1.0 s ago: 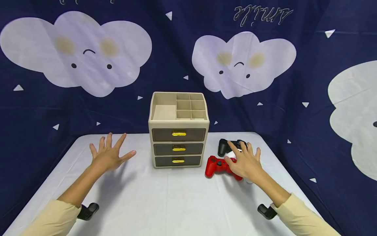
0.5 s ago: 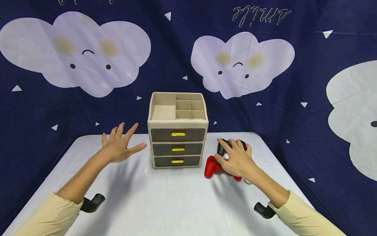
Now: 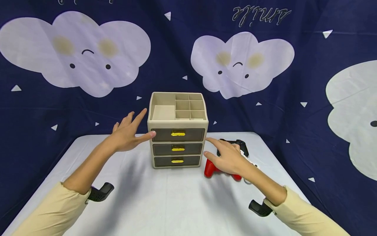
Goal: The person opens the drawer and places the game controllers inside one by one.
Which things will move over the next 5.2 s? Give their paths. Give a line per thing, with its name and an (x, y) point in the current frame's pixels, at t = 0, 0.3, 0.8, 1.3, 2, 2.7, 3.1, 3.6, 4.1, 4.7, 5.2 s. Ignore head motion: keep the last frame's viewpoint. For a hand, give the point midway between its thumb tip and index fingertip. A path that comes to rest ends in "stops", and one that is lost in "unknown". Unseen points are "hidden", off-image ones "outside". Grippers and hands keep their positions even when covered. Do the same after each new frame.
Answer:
translucent gray drawer with yellow handle: (178, 134) (178, 134) (178, 134) (178, 134) (178, 135) (178, 137) (177, 145) (178, 150) (178, 149) (178, 150) (177, 154)
left hand: (151, 120) (155, 113) (158, 105) (155, 105) stops
right hand: (206, 145) (197, 143) (191, 138) (184, 137) (182, 135) (182, 139) (182, 147) (183, 155) (185, 152) (184, 154) (182, 159)

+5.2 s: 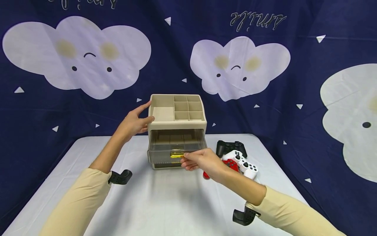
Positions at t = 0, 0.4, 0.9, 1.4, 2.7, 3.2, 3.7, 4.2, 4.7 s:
red game controller: (227, 165) (227, 165) (227, 165) (227, 165) (227, 165) (220, 167) (219, 167) (218, 169) (216, 168)
right hand: (182, 160) (182, 164) (197, 145) (216, 139) (227, 161) (225, 164) (225, 166) stops

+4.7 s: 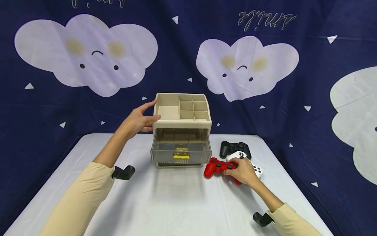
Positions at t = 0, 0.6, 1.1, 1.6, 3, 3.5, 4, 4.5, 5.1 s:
red game controller: (223, 167) (229, 156) (235, 142) (241, 129) (209, 127) (204, 128) (206, 129) (203, 129) (201, 130)
right hand: (227, 168) (233, 158) (242, 143) (246, 130) (214, 128) (210, 128) (211, 129) (207, 129) (205, 130)

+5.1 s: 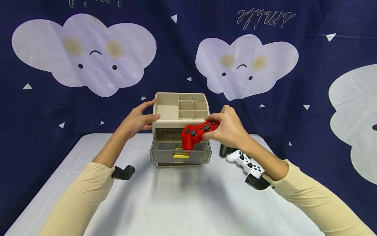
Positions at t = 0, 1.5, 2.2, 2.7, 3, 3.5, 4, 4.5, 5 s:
red game controller: (201, 131) (191, 135) (183, 138) (181, 139) (180, 139) (179, 139) stops
right hand: (205, 130) (194, 134) (186, 137) (184, 137) (184, 137) (183, 138) (181, 137) stops

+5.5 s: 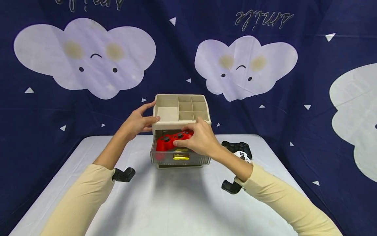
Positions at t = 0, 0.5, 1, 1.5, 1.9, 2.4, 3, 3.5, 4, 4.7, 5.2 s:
red game controller: (174, 140) (176, 141) (177, 141) (179, 142) stops
right hand: (178, 138) (180, 139) (182, 140) (184, 142) (186, 144) (184, 144) (185, 143) (189, 135) (186, 140) (180, 169) (183, 166)

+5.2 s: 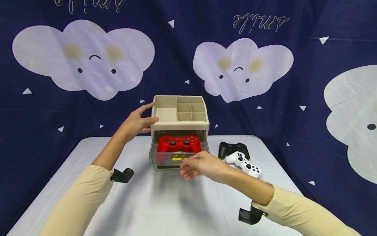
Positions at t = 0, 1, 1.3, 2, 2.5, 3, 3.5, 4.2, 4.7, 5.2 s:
translucent gray drawer with yellow handle: (179, 157) (181, 152) (181, 149) (180, 142) (180, 138) stops
red game controller: (180, 144) (180, 140) (181, 139) (179, 136) stops
right hand: (182, 167) (184, 156) (184, 153) (183, 145) (182, 141) (182, 139) (182, 139) (188, 153) (185, 153) (184, 153)

